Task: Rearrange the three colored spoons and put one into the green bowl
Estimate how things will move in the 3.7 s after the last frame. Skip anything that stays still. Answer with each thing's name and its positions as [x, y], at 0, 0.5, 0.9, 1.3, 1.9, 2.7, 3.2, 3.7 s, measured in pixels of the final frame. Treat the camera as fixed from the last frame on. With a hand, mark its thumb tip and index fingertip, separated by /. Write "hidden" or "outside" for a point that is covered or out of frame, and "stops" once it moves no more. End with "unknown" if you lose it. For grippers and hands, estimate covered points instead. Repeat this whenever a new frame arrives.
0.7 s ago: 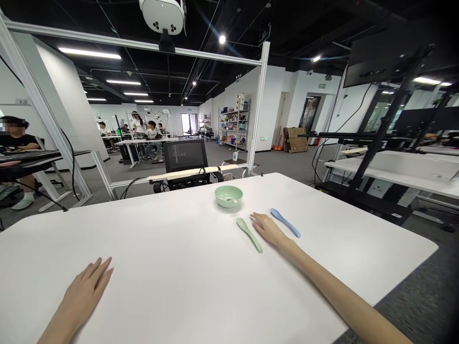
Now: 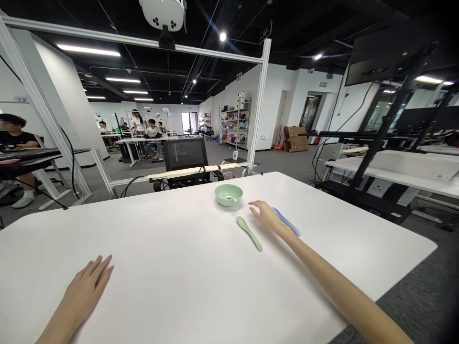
beige spoon: [231, 199] [228, 197] [227, 190] [210, 243] [205, 245] [206, 249] stops
green spoon: [250, 233] [250, 233] [250, 233] [250, 233] [250, 233] [250, 233] [267, 222] [269, 224]
blue spoon: [286, 221] [286, 221] [286, 221] [286, 221] [286, 221] [286, 221] [286, 221] [280, 212]
left hand: [108, 271]/[110, 258] [109, 271]/[111, 259] [110, 271]/[109, 259] [109, 272]/[109, 258] [109, 270]/[108, 259] [109, 272]/[110, 259] [105, 276]/[112, 265] [103, 281]/[113, 271]
right hand: [251, 208]/[247, 205] [230, 196]/[230, 197] [228, 193]/[227, 192] [215, 246]/[212, 246] [207, 249]/[202, 245] [223, 231]/[226, 228] [265, 221]/[263, 217] [275, 214]/[275, 217]

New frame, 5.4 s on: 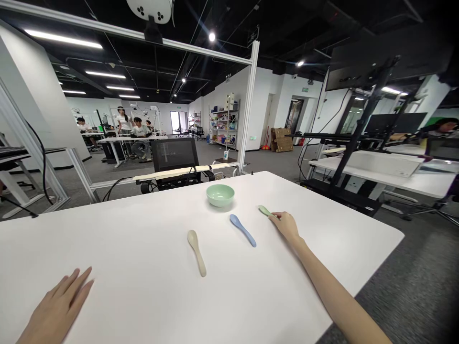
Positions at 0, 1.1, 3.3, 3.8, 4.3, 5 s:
beige spoon: [197, 252] [197, 252] [197, 252] [204, 233] [220, 195] [223, 198]
right hand: [268, 214]/[270, 216] [270, 216]/[270, 216] [219, 224]/[216, 222] [206, 237]/[202, 232] [220, 194]/[222, 194] [238, 198]/[233, 194]

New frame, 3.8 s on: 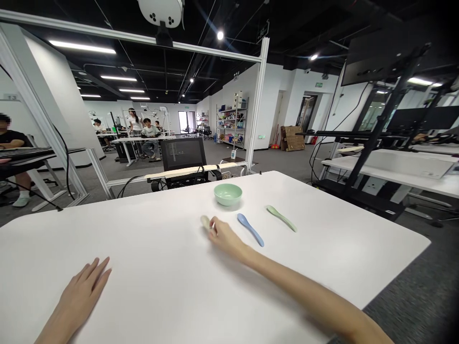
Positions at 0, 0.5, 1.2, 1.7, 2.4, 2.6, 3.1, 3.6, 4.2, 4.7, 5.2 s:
beige spoon: [211, 230] [228, 194] [230, 197] [230, 197] [230, 197] [229, 196] [236, 188] [259, 218] [255, 222] [250, 226] [249, 226]
blue spoon: [251, 229] [251, 229] [251, 229] [251, 229] [251, 229] [251, 229] [251, 229] [251, 229] [250, 230] [217, 246] [217, 244]
right hand: [213, 234]/[209, 229] [227, 193]/[230, 193] [245, 197]/[240, 193] [254, 219]/[247, 217] [235, 191]/[234, 193] [230, 194]/[231, 195] [234, 187]/[233, 188] [258, 216]/[258, 220] [254, 223]/[254, 223] [250, 229]/[252, 231] [251, 230]/[250, 230]

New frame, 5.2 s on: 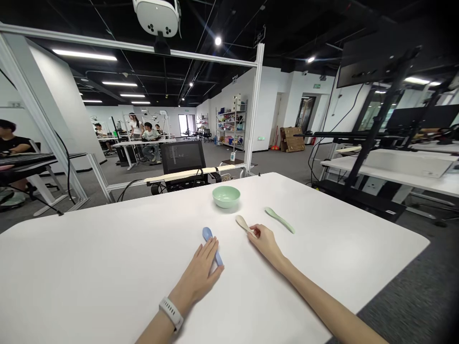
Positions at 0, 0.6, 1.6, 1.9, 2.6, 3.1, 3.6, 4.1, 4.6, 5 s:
beige spoon: [247, 228] [247, 229] [247, 230] [247, 230] [247, 230] [246, 229] [232, 198] stops
left hand: [222, 266]/[220, 242] [222, 266]/[220, 241] [198, 255]/[197, 230] [136, 262]/[135, 246] [116, 274]/[115, 262] stops
right hand: [249, 233]/[249, 232] [248, 232]/[247, 232] [250, 224]/[249, 224] [253, 217]/[247, 213] [251, 220]/[245, 217] [245, 230]/[244, 222] [236, 198]/[233, 196] [229, 199]/[228, 195] [243, 200]/[242, 195] [257, 222]/[253, 219]

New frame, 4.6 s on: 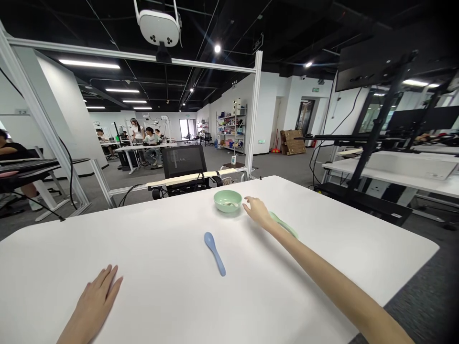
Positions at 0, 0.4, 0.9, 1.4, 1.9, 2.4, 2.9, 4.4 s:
beige spoon: [231, 204] [231, 204] [231, 204] [231, 204] [230, 203] [247, 231] [248, 234] [250, 235]
green spoon: [284, 224] [284, 224] [284, 224] [284, 224] [284, 224] [284, 224] [284, 224] [272, 220]
left hand: [116, 281]/[115, 269] [116, 282]/[115, 269] [117, 281]/[115, 269] [118, 281]/[116, 269] [119, 281]/[117, 268] [118, 281]/[115, 269] [119, 280]/[116, 268] [162, 260]/[166, 254]
right hand: [245, 204]/[244, 199] [260, 227]/[255, 223] [260, 227]/[255, 224] [250, 208]/[247, 205] [228, 203]/[229, 202] [248, 230]/[246, 226] [250, 236]/[248, 230] [271, 221]/[269, 224]

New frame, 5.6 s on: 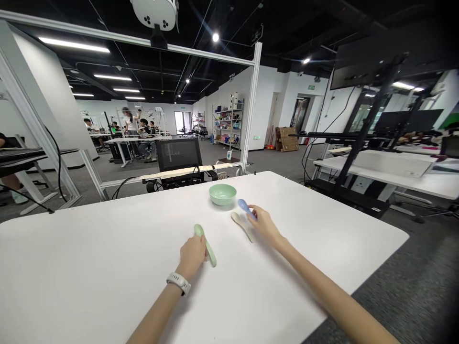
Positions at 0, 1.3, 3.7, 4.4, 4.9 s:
blue spoon: [250, 212] [272, 214] stops
left hand: [204, 235]/[206, 256] [208, 236]/[207, 243] [94, 274]/[102, 265] [95, 274]/[106, 266] [97, 275]/[97, 265]
right hand: [248, 214]/[245, 209] [267, 213]/[267, 214] [246, 217]/[240, 214] [246, 216]/[240, 214] [245, 228]/[241, 222]

